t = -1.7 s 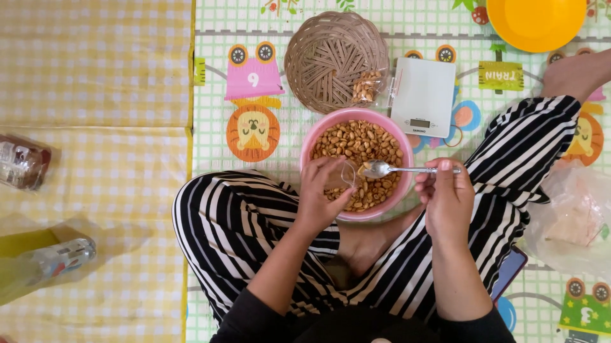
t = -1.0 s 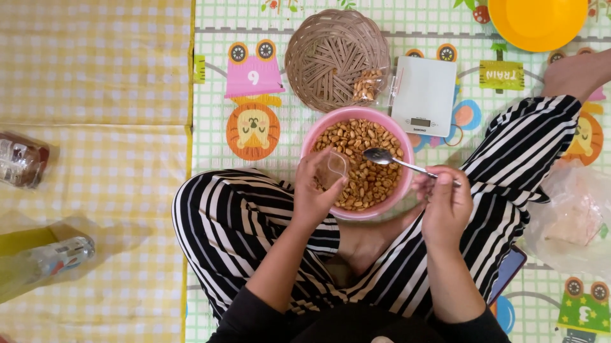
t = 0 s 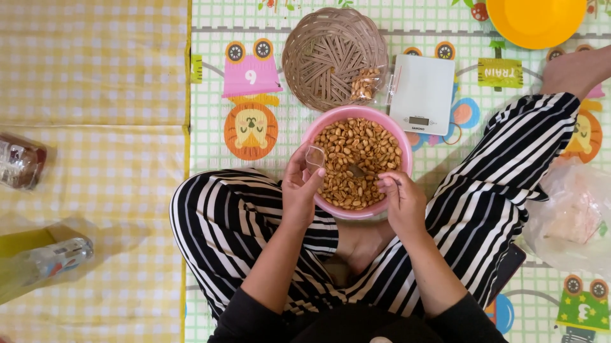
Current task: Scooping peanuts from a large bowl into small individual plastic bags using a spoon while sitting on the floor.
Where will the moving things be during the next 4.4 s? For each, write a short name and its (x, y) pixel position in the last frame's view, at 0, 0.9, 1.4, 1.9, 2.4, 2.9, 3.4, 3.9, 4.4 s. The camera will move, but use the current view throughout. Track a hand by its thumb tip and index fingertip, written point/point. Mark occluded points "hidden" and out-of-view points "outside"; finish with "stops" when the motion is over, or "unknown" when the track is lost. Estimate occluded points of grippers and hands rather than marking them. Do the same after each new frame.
metal spoon: (372, 177) (383, 178) (391, 174) (384, 172) (410, 162) (404, 167) (391, 171) (389, 168) (379, 170)
small clear plastic bag of peanuts: (313, 162) (313, 162) (328, 169) (336, 172) (315, 161) stops
left hand: (327, 169)/(308, 143) (327, 170)/(309, 144) (346, 182)/(326, 148) (353, 186)/(339, 154) (331, 171)/(313, 146) (328, 171)/(308, 144) (333, 172)/(311, 144) stops
right hand: (386, 176)/(379, 176) (403, 170)/(392, 173) (427, 166)/(412, 168) (411, 165)/(398, 167) (458, 167)/(441, 164) (429, 165)/(420, 166) (407, 167)/(400, 170) (414, 160)/(402, 163) (401, 162)/(392, 166)

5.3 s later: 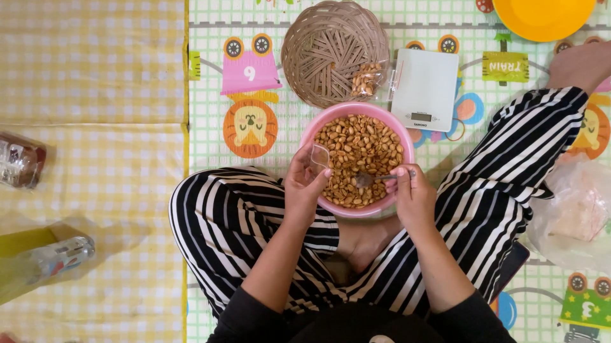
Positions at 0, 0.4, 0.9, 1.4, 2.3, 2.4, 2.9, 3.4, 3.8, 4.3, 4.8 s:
metal spoon: (383, 177) (383, 173) (381, 173) (400, 170) (413, 164) (409, 169) (399, 170) (387, 168) (391, 166) (406, 166) (401, 165)
small clear plastic bag of peanuts: (317, 161) (317, 162) (319, 162) (338, 170) (315, 162) (312, 161) (315, 160) stops
left hand: (334, 172)/(313, 142) (335, 172)/(312, 143) (337, 174)/(314, 144) (352, 184)/(339, 153) (328, 169)/(310, 143) (324, 166)/(307, 141) (330, 169)/(310, 141) stops
right hand: (401, 167)/(392, 173) (408, 166)/(396, 169) (412, 164)/(399, 166) (440, 163)/(423, 166) (448, 162)/(433, 163) (438, 162)/(426, 167) (426, 163)/(415, 168) (395, 164)/(393, 170) (409, 162)/(403, 164) (439, 161)/(425, 165) (427, 161)/(417, 163)

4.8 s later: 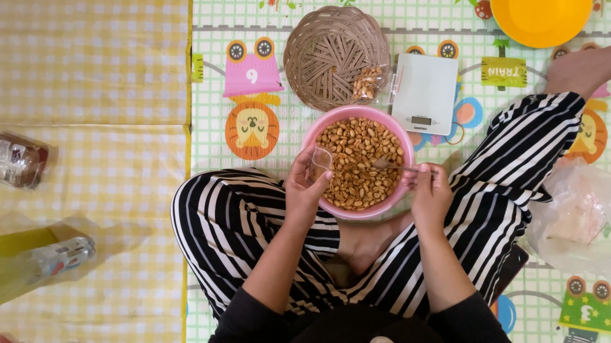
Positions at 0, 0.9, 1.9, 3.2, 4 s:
small clear plastic bag of peanuts: (320, 164) (322, 165) (334, 169) (315, 161) (316, 161)
left hand: (334, 174)/(315, 147) (338, 177)/(317, 147) (350, 181)/(334, 150) (330, 169)/(311, 143) (330, 169)/(311, 144)
right hand: (427, 164)/(417, 165) (433, 163)/(420, 165) (437, 179)/(422, 177) (425, 165)/(412, 166) (395, 172)/(396, 168)

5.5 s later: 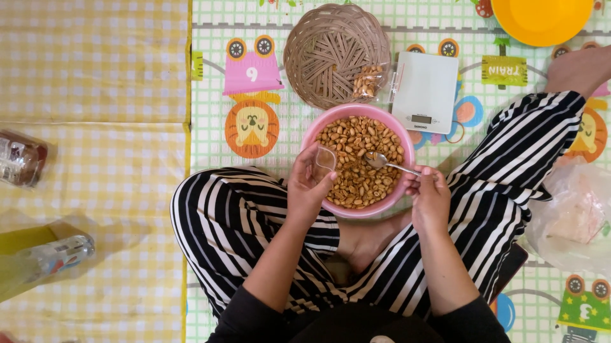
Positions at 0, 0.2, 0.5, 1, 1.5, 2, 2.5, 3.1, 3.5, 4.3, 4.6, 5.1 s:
metal spoon: (396, 167) (412, 165) (405, 173) (391, 171) (398, 164) (392, 164) (398, 167) (394, 167) (390, 167) (399, 165) (403, 170) (412, 164)
small clear plastic bag of peanuts: (323, 164) (332, 170) (340, 171) (336, 169) (325, 164) (325, 165) (325, 166) (326, 166) (325, 166) (326, 170) (334, 171) (324, 165)
left hand: (339, 176)/(318, 145) (350, 183)/(333, 149) (354, 184)/(343, 154) (349, 179)/(337, 150) (342, 174)/(321, 144) (344, 174)/(324, 144) (343, 176)/(322, 146) (342, 176)/(323, 146) (343, 175)/(323, 145) (344, 178)/(325, 148) (351, 183)/(337, 152) (340, 178)/(323, 146)
right hand: (430, 167)/(419, 166) (444, 167)/(432, 164) (444, 171)/(429, 171) (418, 181)/(406, 179) (423, 162)/(413, 166) (421, 160)/(409, 162) (422, 164)/(413, 168) (419, 165)/(409, 167) (412, 167)/(405, 168) (430, 165)/(419, 164) (447, 169)/(430, 168) (448, 174)/(432, 172)

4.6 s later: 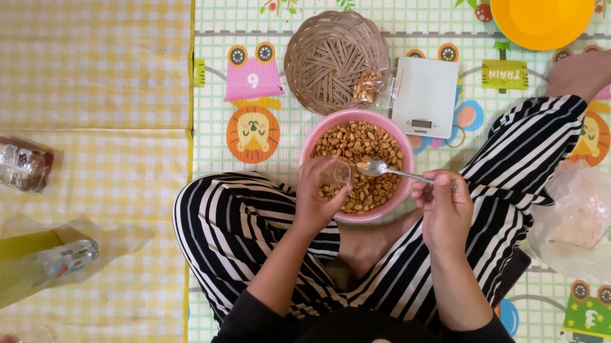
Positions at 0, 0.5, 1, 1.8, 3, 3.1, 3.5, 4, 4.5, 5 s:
metal spoon: (404, 174) (413, 168) (393, 160) stops
small clear plastic bag of peanuts: (335, 174) (325, 169) (315, 171) (320, 172) (322, 172) (323, 172) (323, 172) (324, 168) (344, 168) (359, 162)
left hand: (352, 187)/(339, 156) (340, 182)/(325, 150) (312, 174)/(306, 150) (317, 178)/(311, 155) (320, 179)/(314, 153) (321, 179)/(314, 152) (322, 179)/(315, 152) (315, 171)/(321, 145) (354, 186)/(358, 157) (357, 182)/(356, 166)
right hand: (447, 173)/(431, 172) (448, 178)/(433, 176) (432, 167)/(431, 167) (433, 128)/(447, 129) (447, 115)/(450, 126) (452, 113)/(453, 126) (455, 113)/(448, 130) (461, 117)/(461, 127) (400, 149)/(397, 139) (374, 162)/(373, 157)

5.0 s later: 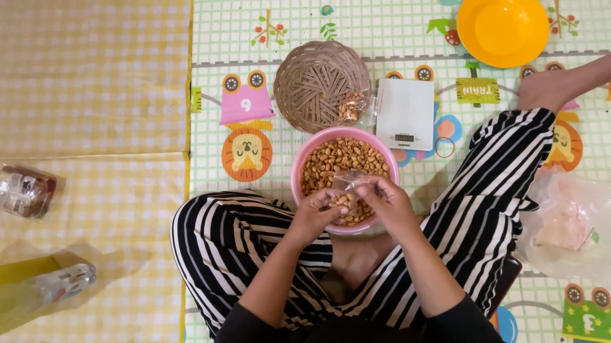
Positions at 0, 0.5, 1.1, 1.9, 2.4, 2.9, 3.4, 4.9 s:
small clear plastic bag of peanuts: (346, 191) (342, 198) (345, 202) (351, 196) (356, 191) (349, 186) (344, 187) (427, 124)
left hand: (345, 210)/(344, 195) (346, 209)/(343, 203) (351, 216)/(346, 195) (348, 213)/(344, 196) (350, 214)/(345, 197) (344, 206)/(341, 193) (344, 205)/(341, 188) (326, 207)/(328, 193)
right hand: (359, 191)/(359, 186) (346, 207)/(349, 200) (350, 202)/(349, 196) (345, 204)/(346, 198) (349, 199)/(352, 192) (351, 199)/(351, 187) (355, 187)/(350, 186) (429, 120)/(427, 118)

